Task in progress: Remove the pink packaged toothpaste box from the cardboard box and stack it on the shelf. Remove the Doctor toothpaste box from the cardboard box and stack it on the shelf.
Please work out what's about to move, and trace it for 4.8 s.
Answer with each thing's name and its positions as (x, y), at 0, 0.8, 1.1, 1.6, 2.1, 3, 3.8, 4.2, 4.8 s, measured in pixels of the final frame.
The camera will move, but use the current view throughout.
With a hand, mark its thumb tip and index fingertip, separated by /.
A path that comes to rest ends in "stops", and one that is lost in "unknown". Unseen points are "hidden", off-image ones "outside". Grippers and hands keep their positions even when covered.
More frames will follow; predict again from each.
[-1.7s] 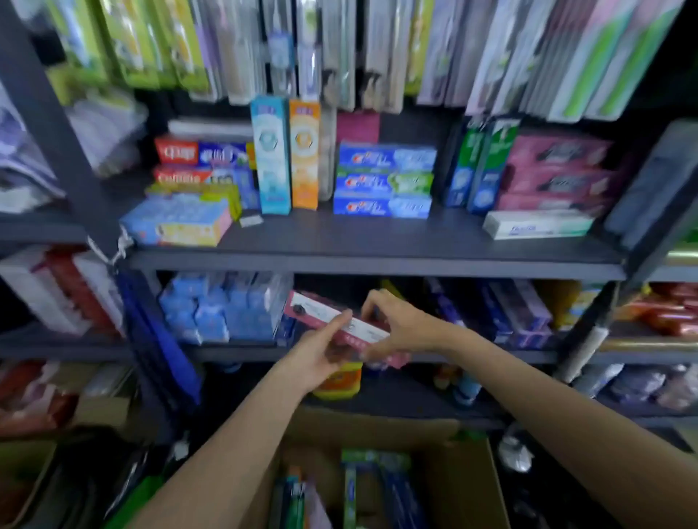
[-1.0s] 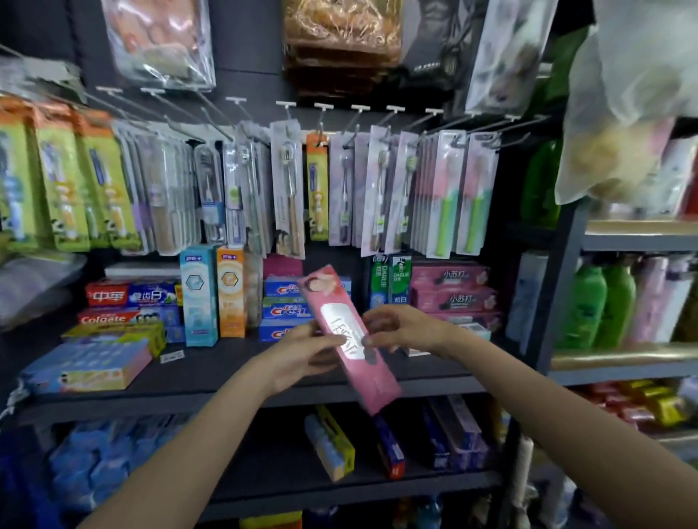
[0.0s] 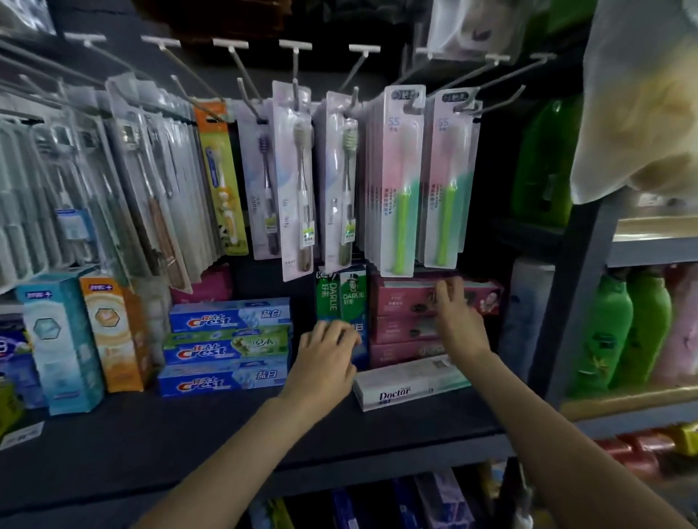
white Doctor toothpaste box: (412, 383) (412, 383) (412, 383) (412, 383) (412, 383) (412, 383) (397, 384) (410, 400) (410, 400)
white Doctor toothpaste box: hidden hidden outside outside outside (300, 503) (376, 443) (378, 417) (402, 367)
left hand: (352, 350)/(362, 328) outside outside outside outside (260, 459)/(269, 460) (333, 440)/(335, 419) (335, 405)/(339, 390) (355, 386)/(356, 371)
right hand: (456, 320)/(443, 278) outside outside outside outside (318, 506)/(300, 454) (403, 381)/(394, 362) (388, 415)/(380, 386) (426, 376)/(413, 344)

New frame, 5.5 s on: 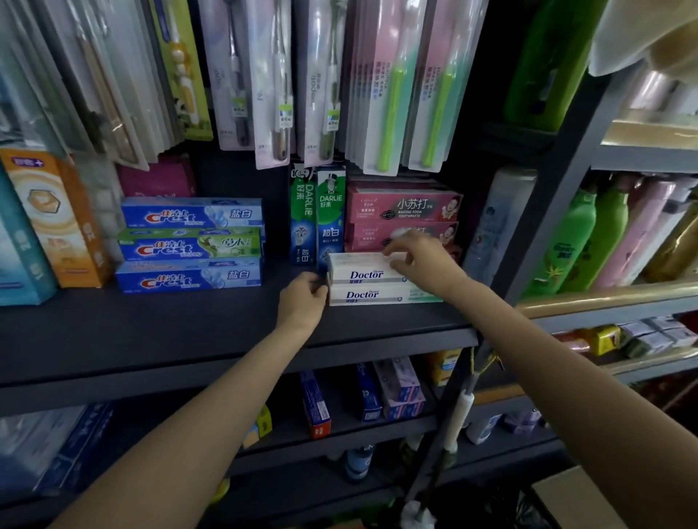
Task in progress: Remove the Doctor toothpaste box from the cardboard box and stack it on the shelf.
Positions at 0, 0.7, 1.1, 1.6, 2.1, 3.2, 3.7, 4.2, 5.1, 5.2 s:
white Doctor toothpaste box: outside outside outside outside outside (274, 346) (388, 281) (380, 287) (385, 281) (386, 281)
white Doctor toothpaste box: outside outside outside outside outside (222, 413) (336, 321) (371, 333) (391, 308) (394, 304)
left hand: (323, 287)/(320, 277) outside outside outside outside (185, 330)/(202, 306) (290, 306)/(293, 292) (331, 336)/(319, 292) (360, 301)/(327, 257) (361, 300)/(334, 266)
right hand: (392, 261)/(386, 253) outside outside outside outside (245, 390)/(246, 341) (409, 289)/(385, 257) (401, 289)/(372, 258) (404, 292)/(382, 256) (414, 293)/(383, 254)

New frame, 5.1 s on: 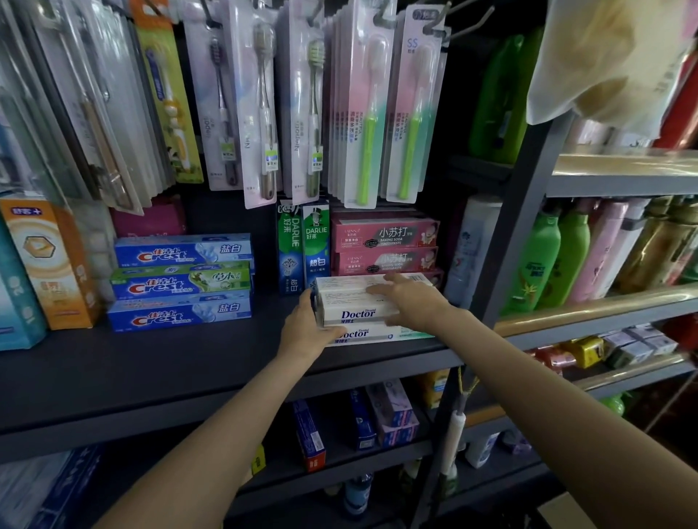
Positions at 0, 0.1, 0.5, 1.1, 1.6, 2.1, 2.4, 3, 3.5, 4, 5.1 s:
white Doctor toothpaste box: (376, 301) (376, 301) (376, 301) (376, 301) (376, 301) (376, 301) (376, 301) (360, 298) (314, 310) (303, 309) (366, 309)
white Doctor toothpaste box: (360, 281) (360, 281) (360, 281) (360, 281) (355, 270) (350, 259) (364, 241) (371, 256) (367, 271) hidden (365, 279)
white Doctor toothpaste box: (371, 307) (372, 307) (375, 306) (364, 299) (359, 301) (359, 278) (365, 260) (369, 273) (372, 286) hidden (361, 297)
white Doctor toothpaste box: (376, 333) (379, 329) (379, 329) (379, 329) (379, 329) (379, 329) (379, 329) (367, 329) (308, 354) (299, 354) (278, 366)
left hand: (347, 328)/(314, 286) (348, 327)/(321, 295) (342, 330)/(313, 268) (332, 317)/(329, 290) (302, 275)/(309, 288) (311, 275)/(308, 261) (328, 304)/(314, 270) (331, 343)/(326, 283) (262, 367)/(274, 304) (261, 325)/(260, 297) (290, 377)/(313, 317)
right hand: (389, 316)/(366, 283) (398, 317)/(367, 281) (402, 309)/(390, 266) (392, 308)/(385, 282) (378, 284)/(370, 283) (385, 269)/(377, 246) (398, 257)/(392, 233) (400, 273)/(397, 251) (396, 284)/(392, 268) (332, 306)/(328, 280) (386, 306)/(374, 283)

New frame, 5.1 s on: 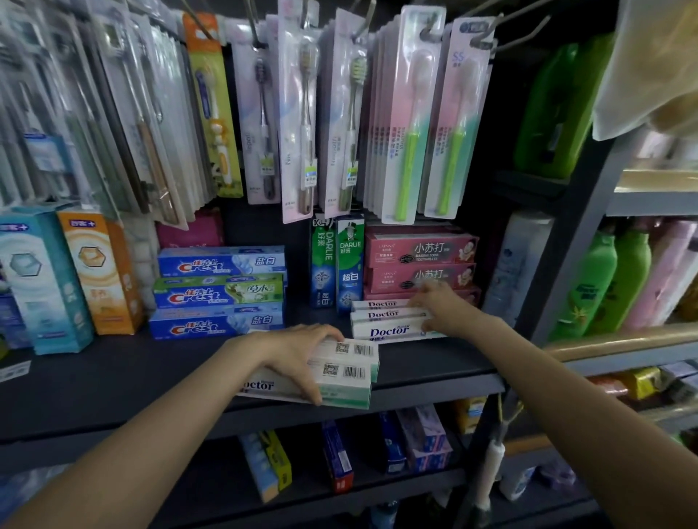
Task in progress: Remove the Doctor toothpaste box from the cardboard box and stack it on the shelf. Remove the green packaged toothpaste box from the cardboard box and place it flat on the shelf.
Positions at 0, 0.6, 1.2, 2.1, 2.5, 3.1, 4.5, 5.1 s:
white Doctor toothpaste box: (311, 384) (326, 388) (374, 384) (411, 300) (412, 309) stops
left hand: (323, 397)/(346, 335) (329, 403)/(336, 347) (362, 385)/(377, 357) (394, 297)/(400, 277) (388, 292)/(377, 259) (332, 345)/(340, 315) outside outside
right hand: (421, 325)/(408, 300) (384, 380)/(365, 343) (448, 357)/(430, 326) (445, 255)/(437, 260) (440, 298)/(428, 280) (383, 346)/(371, 348) outside outside

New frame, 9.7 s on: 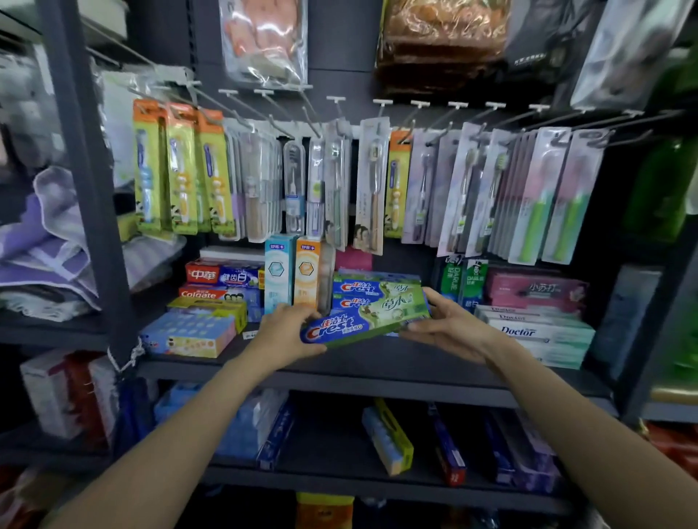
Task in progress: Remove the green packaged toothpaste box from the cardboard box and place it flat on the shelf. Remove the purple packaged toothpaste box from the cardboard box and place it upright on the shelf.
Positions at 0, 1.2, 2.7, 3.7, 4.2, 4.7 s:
green Crest toothpaste box: (365, 316) (374, 308) hidden (383, 309) stops
purple toothpaste box: hidden hidden outside (301, 295) (304, 289) (308, 285)
left hand: (327, 347)/(321, 320) (335, 311)/(337, 306) outside (274, 323)/(277, 311) (282, 328)/(280, 312) (296, 325)/(295, 310)
right hand: (406, 330)/(397, 296) (410, 311)/(420, 303) outside (278, 325)/(301, 307) (301, 309)/(309, 289) (305, 304)/(315, 293)

